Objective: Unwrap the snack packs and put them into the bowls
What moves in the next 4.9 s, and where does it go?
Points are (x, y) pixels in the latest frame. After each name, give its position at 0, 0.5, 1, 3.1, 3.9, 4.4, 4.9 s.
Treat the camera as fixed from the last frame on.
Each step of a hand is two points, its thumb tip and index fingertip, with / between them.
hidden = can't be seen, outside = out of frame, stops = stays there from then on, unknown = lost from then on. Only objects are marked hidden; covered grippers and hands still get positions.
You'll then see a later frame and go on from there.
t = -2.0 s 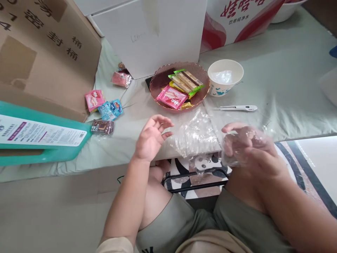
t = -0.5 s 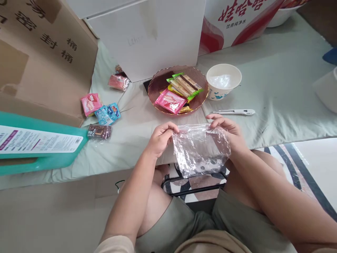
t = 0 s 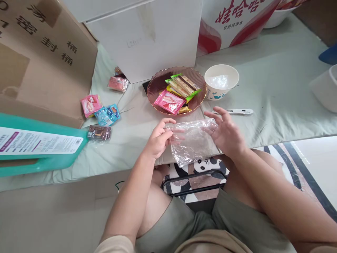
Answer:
blue snack packets: (108, 115) (108, 115) (108, 115) (108, 115) (108, 115) (110, 121) (139, 104)
left hand: (176, 133)/(174, 123) (184, 133)/(183, 134) (171, 130)/(175, 136) (185, 130)/(185, 135) (130, 119)/(131, 124) unknown
right hand: (217, 124)/(211, 112) (197, 132)/(196, 130) (212, 128)/(204, 133) (213, 72)/(215, 77) (157, 63)/(166, 64) (117, 127)/(106, 118) (118, 117)/(127, 98)

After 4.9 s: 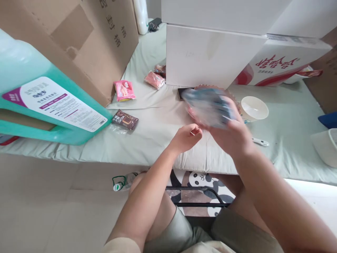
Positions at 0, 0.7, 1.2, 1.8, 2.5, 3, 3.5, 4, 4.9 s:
blue snack packets: (210, 107) (212, 148) (209, 145) (209, 146) (210, 144) (205, 146) (211, 140) (216, 142) (207, 141)
clear plastic wrap: hidden hidden hidden hidden (213, 144) (218, 149) (218, 144) (215, 144) (203, 153)
white utility knife: (259, 142) (255, 137) (236, 154) (242, 157) (261, 147) stops
left hand: (201, 134)/(201, 137) (214, 149)/(212, 135) (207, 149)/(208, 130) (204, 146)/(208, 131) (211, 144)/(211, 145) (207, 142)/(209, 144) (183, 129)/(177, 125) (193, 138)/(189, 137) (197, 135)/(194, 137)
right hand: (208, 113)/(198, 98) (252, 141)/(252, 134) (231, 154)/(226, 159) (240, 156)/(243, 165) (216, 148)/(212, 136) (235, 159)/(231, 159) (254, 153)/(246, 149) (239, 159)/(234, 160) (217, 148)/(210, 140)

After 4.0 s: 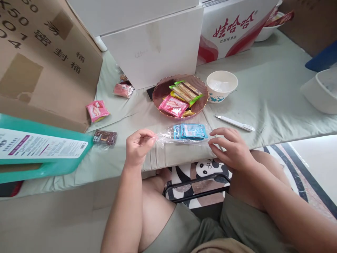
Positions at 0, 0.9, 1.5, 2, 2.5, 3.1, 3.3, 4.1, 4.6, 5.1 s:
blue snack packets: (190, 132) (188, 132) (191, 136) (198, 130) (201, 128) (222, 130) (237, 122) (167, 97) stops
clear plastic wrap: (182, 136) (176, 148) (172, 153) (176, 148) (178, 152) (185, 153) (186, 149) (184, 145) (191, 138) (188, 131)
left hand: (155, 139)/(152, 139) (166, 133)/(164, 135) (155, 128)/(157, 129) (157, 129)/(157, 131) (162, 127)/(163, 128) (159, 128)/(159, 129) (161, 128)/(162, 132) (159, 124)/(159, 128) (149, 116)/(147, 117) (163, 123)/(160, 124)
right hand: (212, 143)/(209, 145) (192, 138)/(185, 132) (193, 145)/(180, 126) (197, 138)/(190, 119) (197, 132)/(197, 113) (216, 132)/(218, 118) (225, 121)/(230, 113) (212, 123)/(211, 123) (219, 113)/(219, 112) (213, 117)/(218, 119)

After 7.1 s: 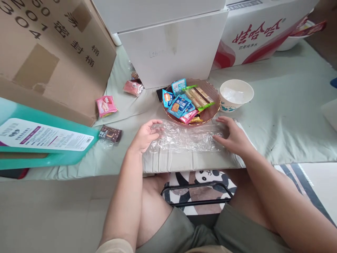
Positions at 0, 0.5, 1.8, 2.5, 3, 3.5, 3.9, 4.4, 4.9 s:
clear plastic wrap: (187, 139) (191, 161) (209, 155) (204, 146) (199, 144) (204, 145) (202, 141) (207, 151) (232, 132)
left hand: (162, 136)/(161, 124) (161, 149)/(172, 136) (190, 141)/(191, 141) (196, 146)/(190, 132) (198, 144)/(197, 140) (186, 133)/(188, 139) (190, 144)/(189, 136) (211, 159)/(209, 142) (208, 142)/(205, 136)
right hand: (213, 135)/(216, 120) (220, 146)/(213, 138) (210, 140)/(211, 142) (218, 139)/(220, 124) (206, 140)/(202, 141) (218, 138)/(214, 138) (211, 140)/(212, 132) (209, 153)/(213, 156) (233, 137)/(235, 136)

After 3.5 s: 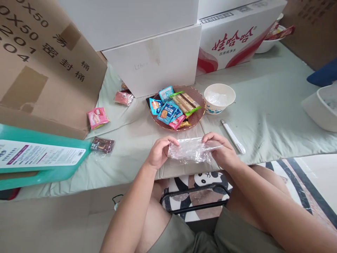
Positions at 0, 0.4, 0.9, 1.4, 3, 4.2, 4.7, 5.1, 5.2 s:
clear plastic wrap: (192, 150) (190, 146) (192, 157) (217, 136) hidden hidden hidden hidden hidden
left hand: (173, 140)/(176, 145) (179, 150)/(178, 142) (198, 164)/(196, 147) (195, 146)/(193, 141) (131, 112)/(136, 123) (131, 112)/(134, 130) stops
right hand: (204, 142)/(201, 143) (197, 144)/(200, 136) (194, 159)/(200, 161) (218, 140)/(220, 139) (161, 106)/(165, 99) (164, 110)/(160, 98) (160, 108)/(159, 97) (158, 102)/(160, 95) (157, 100)/(160, 94)

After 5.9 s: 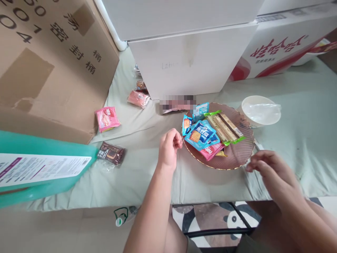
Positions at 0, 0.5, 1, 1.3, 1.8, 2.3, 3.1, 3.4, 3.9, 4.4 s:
white utility knife: (260, 148) (260, 148) (260, 148) (260, 148) (260, 148) (260, 148) (262, 174) (270, 173) (268, 176) (253, 182)
brown snack pack in clear wrap: (111, 154) (111, 154) (123, 150) (140, 152) (263, 185) (252, 180) (249, 181) (270, 176) (263, 162) (261, 159)
left hand: (177, 127)/(177, 142) (163, 137)/(163, 147) (137, 155)/(134, 152) (128, 160)/(131, 155) (246, 187)/(227, 170) (255, 187)/(240, 166) (249, 181)/(243, 167) (258, 168)/(250, 155) (259, 162)/(249, 151) (260, 162)/(247, 147)
right hand: (255, 158)/(256, 159) (255, 165)/(251, 163) (265, 166)/(263, 162) (267, 170)/(267, 168) (258, 185)/(247, 175) (263, 175)/(257, 174) (270, 191)/(261, 179) (271, 187)/(273, 181) (285, 167)/(264, 175) (260, 175)/(254, 192)

